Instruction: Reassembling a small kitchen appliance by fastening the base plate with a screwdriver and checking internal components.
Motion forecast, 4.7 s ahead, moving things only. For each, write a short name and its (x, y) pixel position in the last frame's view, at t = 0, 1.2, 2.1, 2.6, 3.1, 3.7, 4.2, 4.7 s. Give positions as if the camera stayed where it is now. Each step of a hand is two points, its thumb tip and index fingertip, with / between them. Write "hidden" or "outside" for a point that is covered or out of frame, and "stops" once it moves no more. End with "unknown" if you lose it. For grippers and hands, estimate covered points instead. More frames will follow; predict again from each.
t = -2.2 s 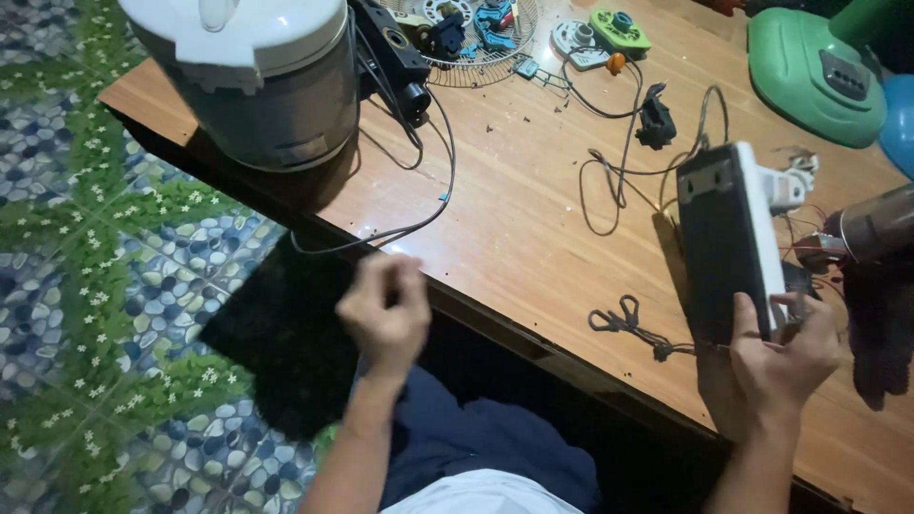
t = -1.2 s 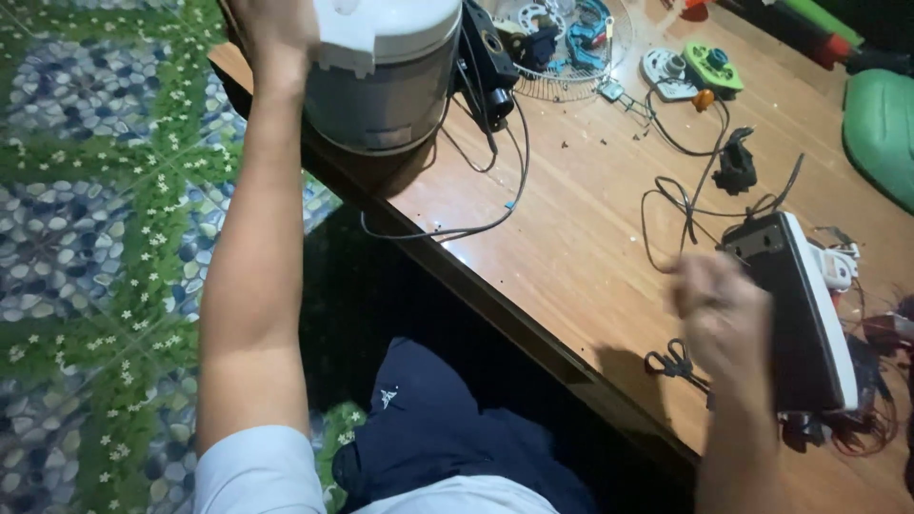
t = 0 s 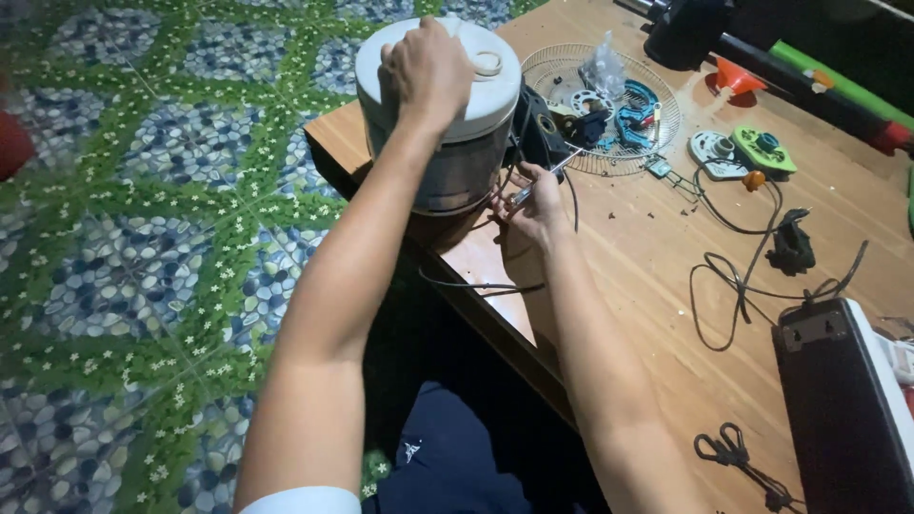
grey and white rice cooker: (440, 121) (482, 141) (553, 245) (568, 241) (568, 221) (553, 215) (530, 213) (542, 217)
clear-handled screwdriver: (537, 183) (587, 183) (668, 339) (577, 325) (510, 273) (475, 242) (648, 247) (658, 265)
left hand: (456, 37)/(439, 40) (408, 110)/(405, 101) (453, 171)/(473, 184) (453, 184)/(464, 197) (419, 158)/(436, 163) (484, 143)/(496, 115) (486, 152)/(497, 110) (482, 156)/(490, 120)
right hand: (524, 162)/(509, 169) (551, 186)/(547, 181) (618, 318)/(628, 280) (592, 299)/(583, 238) (529, 261)/(529, 190) (476, 222)/(475, 182) (594, 225)/(597, 184) (642, 275)/(637, 279)

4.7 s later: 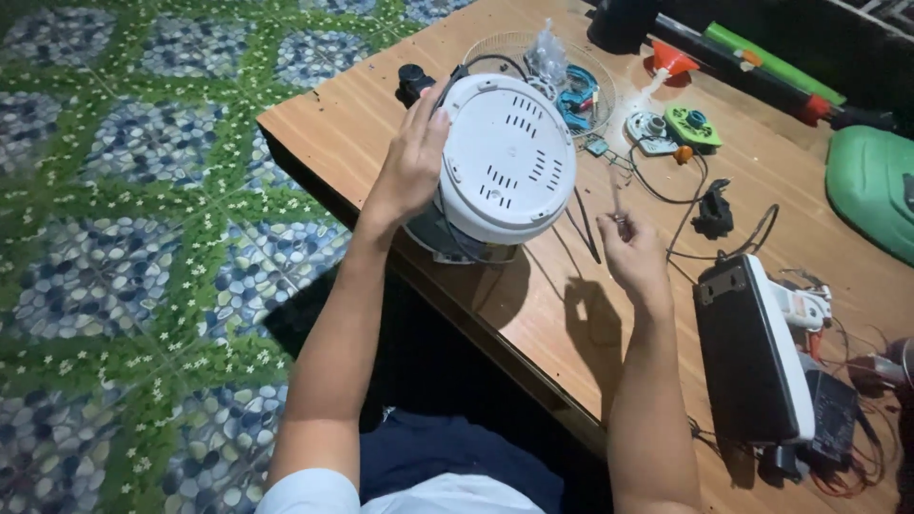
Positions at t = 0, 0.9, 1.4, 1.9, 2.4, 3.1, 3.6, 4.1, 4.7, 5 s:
clear-handled screwdriver: (620, 211) (575, 262) (595, 282) stops
black cooker power cord: (587, 231) (590, 204) (580, 167) (449, 95) (571, 227) stops
left hand: (441, 115)/(447, 81) (443, 128)/(450, 96) (443, 128)/(449, 97) (443, 133)/(446, 101) (445, 134)/(450, 98) (445, 134)/(452, 98) (445, 131)/(447, 99) (450, 125)/(450, 91) (443, 140)/(435, 110) (412, 158)/(421, 119)
right hand: (605, 221)/(602, 226) (589, 267)/(586, 239) (563, 202)/(568, 200) (551, 217)/(552, 204) (598, 225)/(596, 223) (616, 220)/(609, 211) (607, 205)/(604, 203) (580, 217)/(580, 211) (556, 195)/(553, 153) (541, 208)/(562, 158)

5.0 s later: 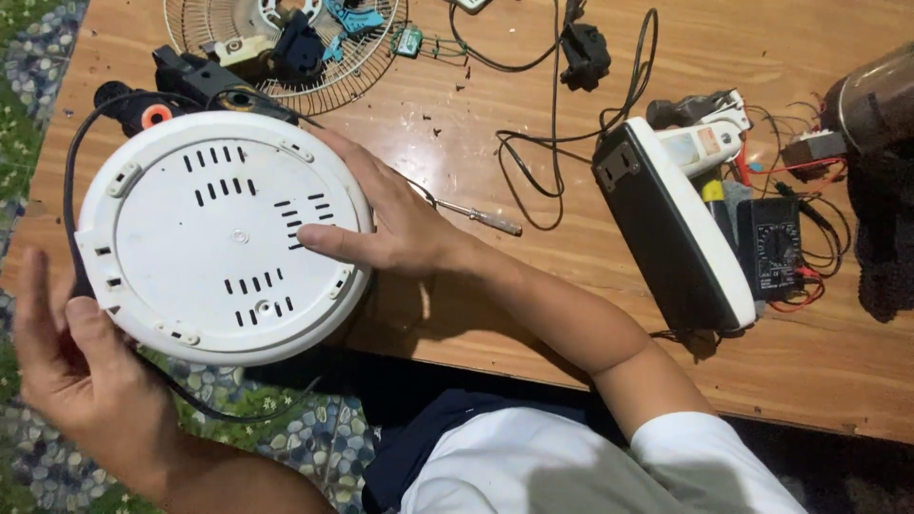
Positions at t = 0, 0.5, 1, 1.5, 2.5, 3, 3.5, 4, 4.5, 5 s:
grey and white rice cooker: (228, 240) (226, 245) (215, 232) (202, 238) (202, 259) (200, 264) (206, 258) (199, 267) stops
small screw: hidden hidden hidden hidden (325, 245) (321, 274) (325, 263) (276, 305) (260, 309) (267, 300)
left hand: (82, 305)/(30, 256) (112, 272)/(58, 207) (105, 266)/(59, 198) (87, 260)/(42, 197) (94, 275)/(50, 220) (99, 276)/(48, 222) (109, 269)/(61, 217) (110, 270)/(57, 221) (114, 269)/(63, 223) (121, 262)/(62, 217)
right hand: (313, 242)/(308, 132) (307, 244)/(310, 132) (441, 79)/(441, 53) (445, 76)/(443, 69) (341, 253)/(325, 239) (332, 275)/(319, 264) (338, 270)/(322, 251) (289, 305)/(282, 298) (276, 305)/(263, 303) (280, 296)/(265, 290)

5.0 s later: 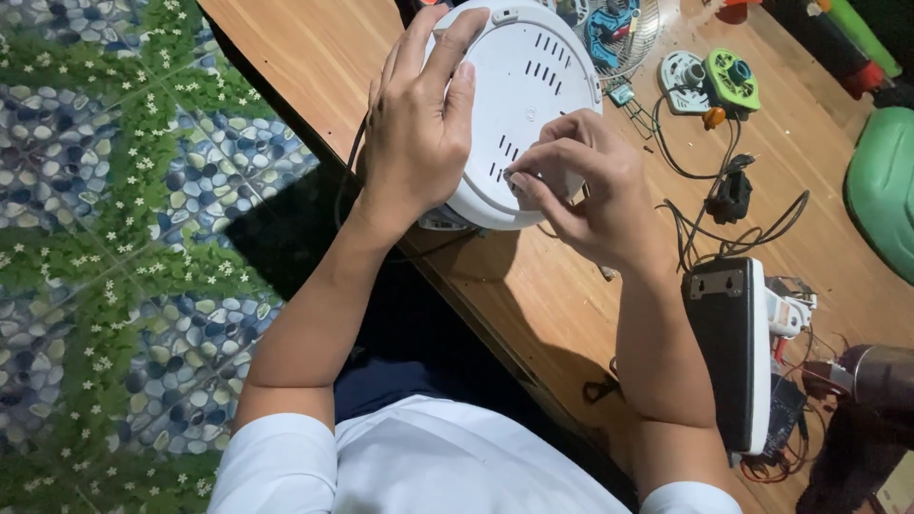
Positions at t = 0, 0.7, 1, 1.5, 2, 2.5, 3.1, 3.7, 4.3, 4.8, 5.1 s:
grey and white rice cooker: (511, 117) (502, 117) (509, 114) (581, 135) (614, 132) (618, 126) (613, 124) (626, 153) (565, 151) (403, 126) (376, 105)
left hand: (464, 71)/(483, 14) (467, 66)/(487, 8) (545, 61)/outside (649, 136)/(662, 73) (729, 183)/(742, 129) (718, 187)/(735, 128) (715, 181)/(728, 115) (630, 97)/(636, 41) (504, 90)/(483, 84) (361, 94)/(370, 68) (321, 88)/(330, 55)
right hand: (518, 181)/(519, 167) (527, 179)/(554, 127) (565, 166)/(573, 111) (671, 203)/(651, 169) (686, 204)/(666, 192) (655, 223)/(671, 203) (679, 217)/(678, 200) (703, 192)/(664, 200) (670, 169)/(627, 171) (466, 133)/(520, 106) (450, 107)/(493, 89)

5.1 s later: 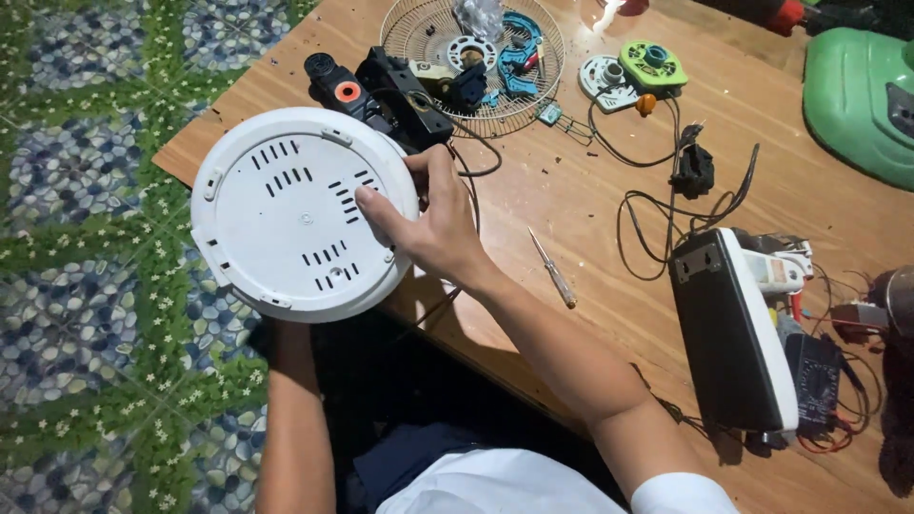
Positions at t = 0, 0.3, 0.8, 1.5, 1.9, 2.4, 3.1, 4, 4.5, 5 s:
grey and white rice cooker: (304, 214) (308, 193) (305, 183) (297, 181) (295, 185) (297, 184) (292, 175) (329, 149) (306, 159) (300, 169)
wire fan guard holding parts: (471, 57) (471, 57) (471, 57) (471, 57) (471, 57) (471, 57) (471, 57) (471, 57) (471, 57) (475, 78)
left hand: (255, 214)/(262, 181) (210, 233)/(210, 192) (227, 199)/(195, 154) (203, 200)/(183, 153) (206, 205)/(184, 157) (210, 207)/(191, 157) (198, 197)/(180, 149) (242, 147)/(231, 101) (217, 178)/(201, 126) (221, 201)/(199, 148)
right hand: (357, 203)/(402, 168) (354, 170)/(397, 148) (365, 154)/(398, 146) (413, 168)/(408, 160) (594, 197)/(583, 187) (622, 200)/(605, 190) (447, 273)/(458, 213) (393, 245)/(424, 169) (511, 213)/(513, 196) (501, 145)/(500, 113)

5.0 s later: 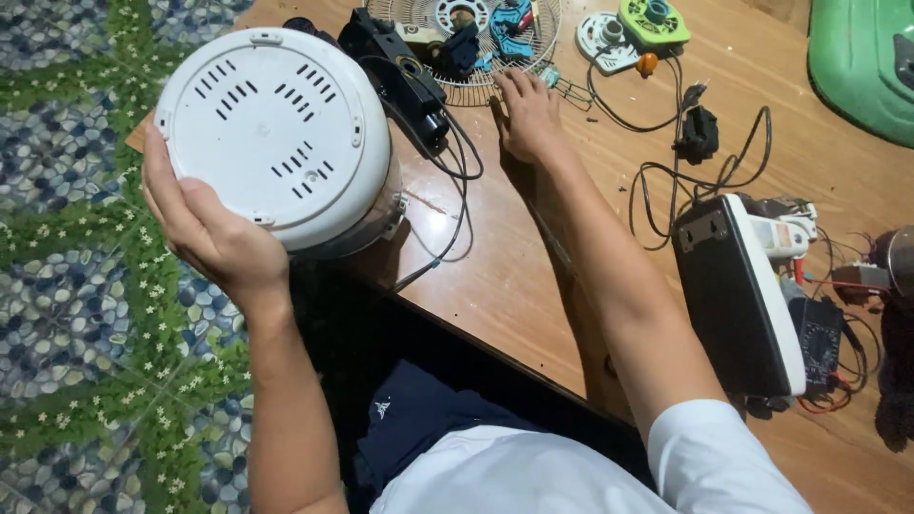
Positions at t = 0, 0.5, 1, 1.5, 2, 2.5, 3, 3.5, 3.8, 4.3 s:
grey and white rice cooker: (276, 143) (271, 148) (271, 149) (277, 142) (293, 145) (259, 133) (283, 158) (335, 172) (318, 181) (328, 150)
wire fan guard holding parts: (468, 34) (489, 50) (488, 41) stops
left hand: (187, 183)/(157, 121) (182, 198)/(150, 137) (185, 198)/(152, 138) (190, 186)/(150, 129) (225, 192)/(167, 120) (139, 157)/(126, 95) (138, 176)/(178, 129) (221, 203)/(274, 198) (223, 192)/(217, 179) (333, 185)/(257, 152)
right hand: (499, 110)/(497, 74) (496, 137)/(490, 113) (484, 188)/(475, 138) (373, 255)/(400, 143) (377, 243)/(413, 108) (322, 202)/(322, 65) (204, 149)/(240, 24) (201, 130)/(285, 70) (180, 100)/(282, 84) (241, 61)/(284, 41)

